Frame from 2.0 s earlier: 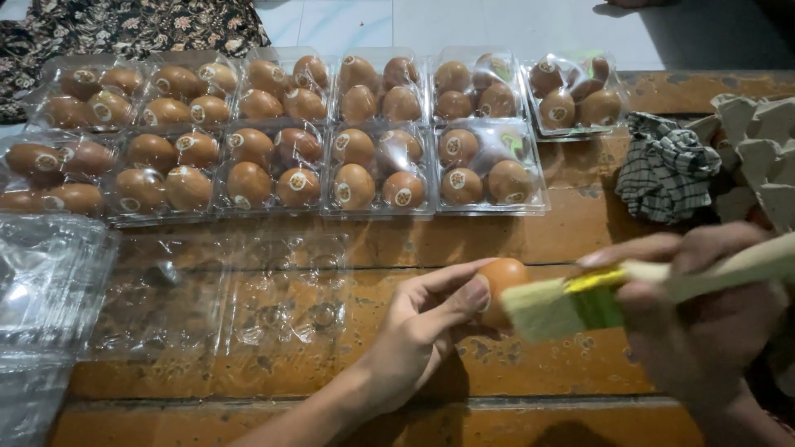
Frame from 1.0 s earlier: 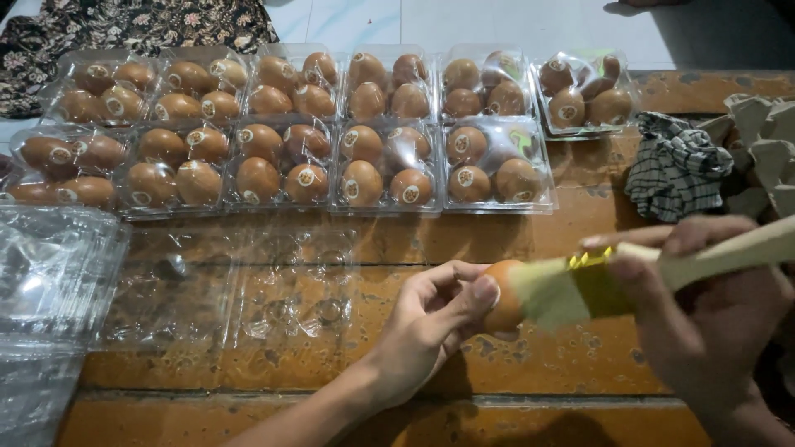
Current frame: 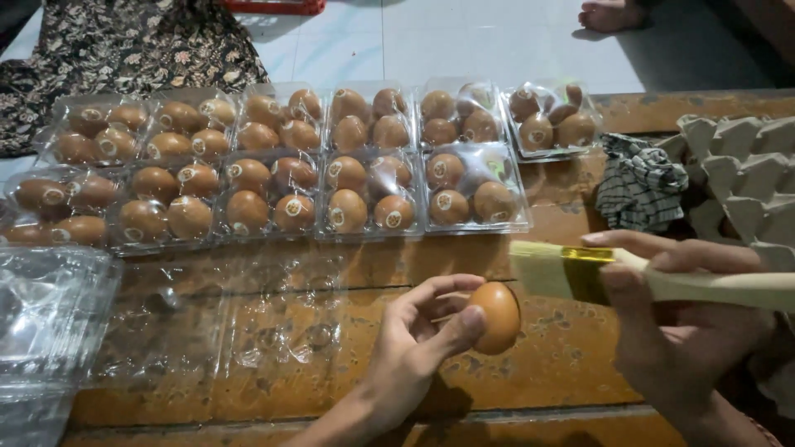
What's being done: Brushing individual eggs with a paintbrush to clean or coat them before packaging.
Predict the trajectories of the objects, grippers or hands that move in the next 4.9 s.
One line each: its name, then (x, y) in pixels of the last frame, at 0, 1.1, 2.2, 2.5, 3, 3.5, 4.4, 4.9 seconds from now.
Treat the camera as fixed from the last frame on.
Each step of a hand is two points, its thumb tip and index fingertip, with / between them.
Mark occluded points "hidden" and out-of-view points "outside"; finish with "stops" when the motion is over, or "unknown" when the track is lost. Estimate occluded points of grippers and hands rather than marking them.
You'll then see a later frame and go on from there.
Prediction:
brown egg with sticker: (493, 318) (477, 289) (474, 289) (478, 293) (483, 292) (473, 298) (483, 305) (481, 306)
wooden paintbrush with red tip: (696, 286) (645, 296) (668, 280) (665, 282) (638, 287) (652, 262) (672, 245) (644, 274)
left hand: (477, 315)/(484, 285) (456, 290)/(474, 267) (452, 286)/(480, 256) (458, 292)/(484, 262) (459, 290)/(490, 268) (463, 294)/(488, 277) (498, 343)/(480, 277) (459, 300)/(488, 279)
right hand: (616, 269)/(658, 267) (577, 286)/(604, 277) (612, 267)/(646, 266) (621, 277)/(650, 271) (588, 287)/(620, 265) (602, 261)/(617, 245) (623, 236)/(642, 229) (598, 270)/(615, 257)

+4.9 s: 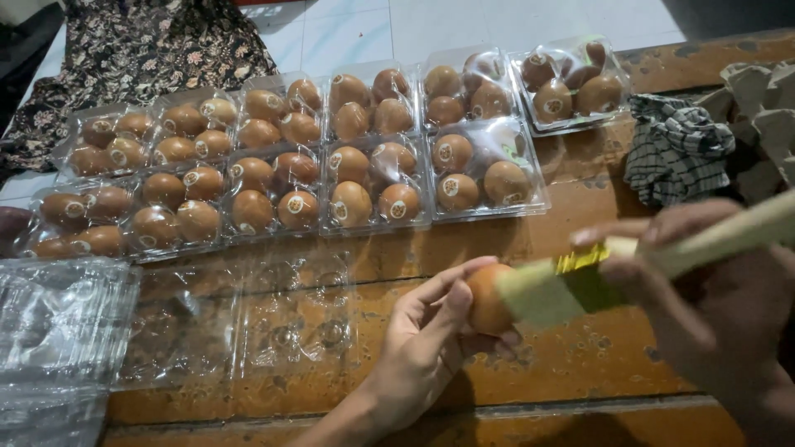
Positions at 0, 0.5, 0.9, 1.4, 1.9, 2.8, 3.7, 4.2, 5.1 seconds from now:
brown egg with sticker: (491, 299) (475, 301) (462, 304) (463, 314) (445, 289) (454, 264) (456, 280) (451, 286) (463, 284)
wooden paintbrush with red tip: (677, 257) (681, 268) (549, 381) (624, 388) (623, 381) (617, 351) (631, 333) (630, 366) (665, 364)
left hand: (465, 295)/(499, 268) (446, 273)/(501, 274) (456, 287)/(490, 309) (440, 268)/(477, 327) (427, 256)/(467, 293) (431, 238)/(474, 299) (435, 247)/(485, 295) (437, 251)/(477, 286) (437, 258)/(484, 268)
right hand: (622, 255)/(642, 239) (618, 267)/(644, 247) (524, 398)/(514, 395) (552, 387)/(525, 365) (597, 347)/(562, 342) (583, 291)/(546, 317) (590, 296)/(550, 312) (595, 303)/(552, 322) (672, 329)/(575, 319)

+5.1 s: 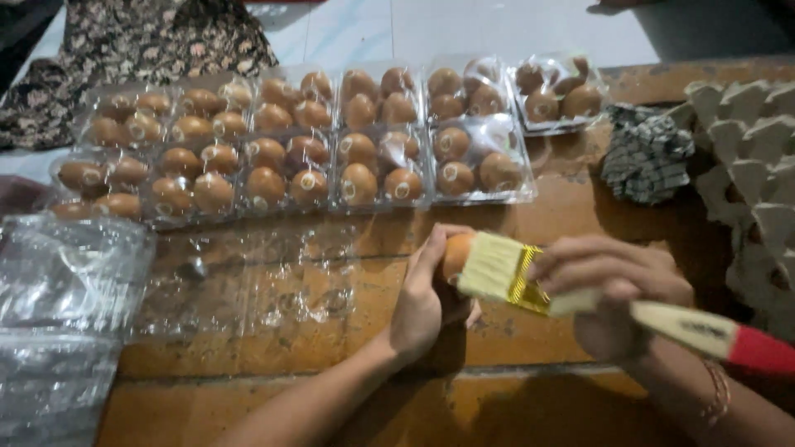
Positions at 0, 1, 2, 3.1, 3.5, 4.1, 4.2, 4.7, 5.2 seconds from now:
brown egg with sticker: (460, 257) (467, 251) (456, 268) (458, 269) (457, 270) (462, 264) (463, 264) (471, 263) (478, 258)
wooden paintbrush with red tip: (627, 310) (629, 282) (648, 315) (616, 297) (625, 279) (621, 272) (632, 297) (621, 289) (626, 347)
left hand: (438, 232)/(479, 245) (443, 227)/(480, 279) (447, 235)/(473, 268) (444, 228)/(479, 280) (456, 242)/(459, 258) (448, 238)/(478, 240) (448, 237)/(488, 243) (458, 245)/(487, 241) (460, 240)/(492, 244)
right hand: (632, 275)/(556, 283) (602, 264)/(566, 268) (608, 270)/(567, 296) (585, 252)/(555, 277) (591, 235)/(560, 260) (584, 231)/(558, 255) (585, 247)/(556, 272) (572, 246)/(550, 270) (580, 294)/(555, 317)

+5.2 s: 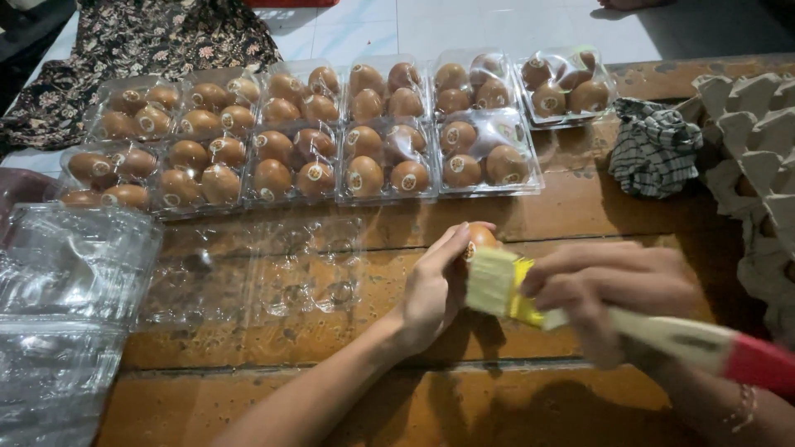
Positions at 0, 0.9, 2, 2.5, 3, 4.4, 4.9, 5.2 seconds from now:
wooden paintbrush with red tip: (627, 325) (632, 299) (632, 248) outside outside (772, 204) (617, 244) (611, 251)
left hand: (461, 227)/(492, 232) (448, 213)/(489, 228) (458, 218)/(478, 208) (472, 230)/(481, 219) (476, 233)/(484, 220) (477, 232)/(494, 222) (464, 231)/(482, 220) (460, 230)/(481, 211)
right hand: (580, 273)/(555, 300) (569, 241)/(548, 268) (586, 203)/(565, 236) outside outside (719, 146)/(731, 103) (568, 208)/(549, 223) (561, 216)/(543, 235)

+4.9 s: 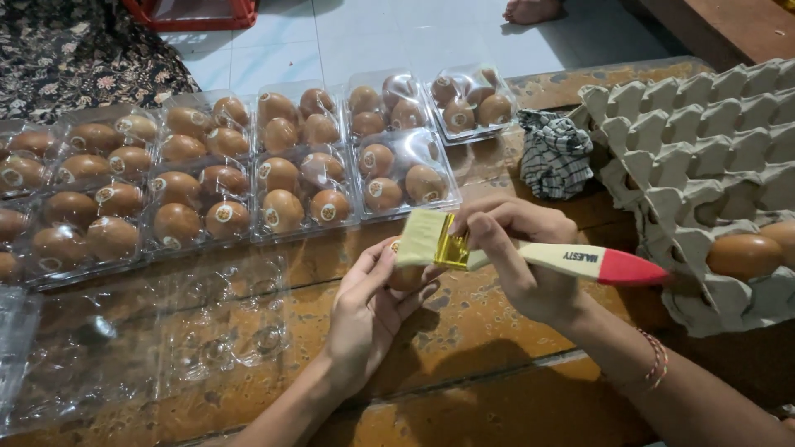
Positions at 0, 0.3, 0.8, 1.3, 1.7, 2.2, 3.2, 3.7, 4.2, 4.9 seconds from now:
brown egg with sticker: (405, 267) (400, 259) (404, 264) (399, 257) (394, 261) (394, 265) (381, 287) (384, 290) (387, 299) (388, 313)
wooden paintbrush with red tip: (524, 255) (521, 262) (539, 257) (524, 297) (522, 309) (535, 298) (521, 291) (522, 291) (522, 289) (526, 282)
left hand: (389, 254)/(408, 239) (385, 254)/(406, 231) (388, 254)/(408, 229) (379, 251)/(406, 231) (364, 245)/(421, 256) (365, 250)/(416, 256) (353, 271)/(393, 263) (361, 275)/(397, 268) (361, 283)/(394, 272) (366, 297)/(390, 286)
right hand: (476, 226)/(464, 240) (471, 233)/(460, 252) (480, 225)/(470, 247) (470, 272)/(459, 292) (469, 287)/(459, 309) (473, 270)/(463, 301) (468, 263)/(465, 292) (468, 262)/(469, 292) (464, 257)/(463, 289) (463, 252)/(463, 282)

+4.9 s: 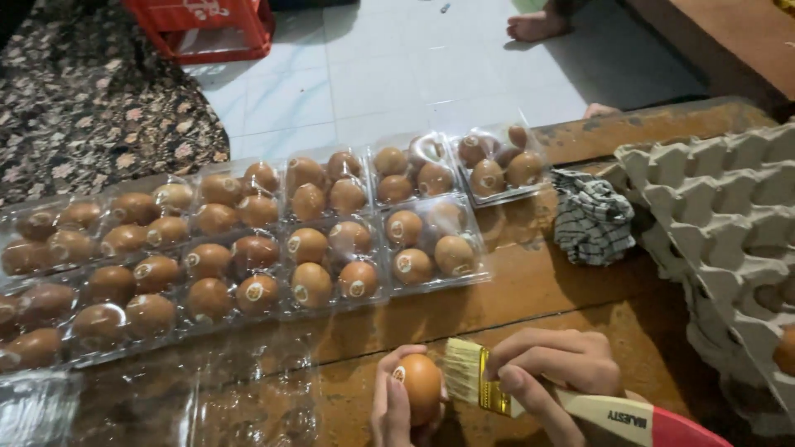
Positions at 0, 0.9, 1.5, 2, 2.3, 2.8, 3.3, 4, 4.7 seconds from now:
brown egg with sticker: (417, 387) (412, 341) (401, 346) (411, 366) (410, 363) (411, 362) (407, 360) stops
wooden paintbrush with red tip: (574, 405) (554, 373) (531, 328) (555, 344) (542, 344) (528, 421) (534, 362) outside outside
left hand: (395, 373)/(418, 354) (397, 340)/(417, 315) (378, 340)/(419, 328) (400, 376)/(423, 339) (390, 362)/(423, 322) (390, 359)/(423, 322) (377, 345)/(426, 337) (370, 349)/(419, 343) (383, 343)/(424, 345)
right hand: (503, 368)/(502, 390) (484, 390)/(469, 349) (486, 351)/(486, 321) (501, 339)/(512, 326) (487, 340)/(497, 324) (478, 399)/(472, 382) (480, 356)/(480, 345) outside/(445, 427) outside

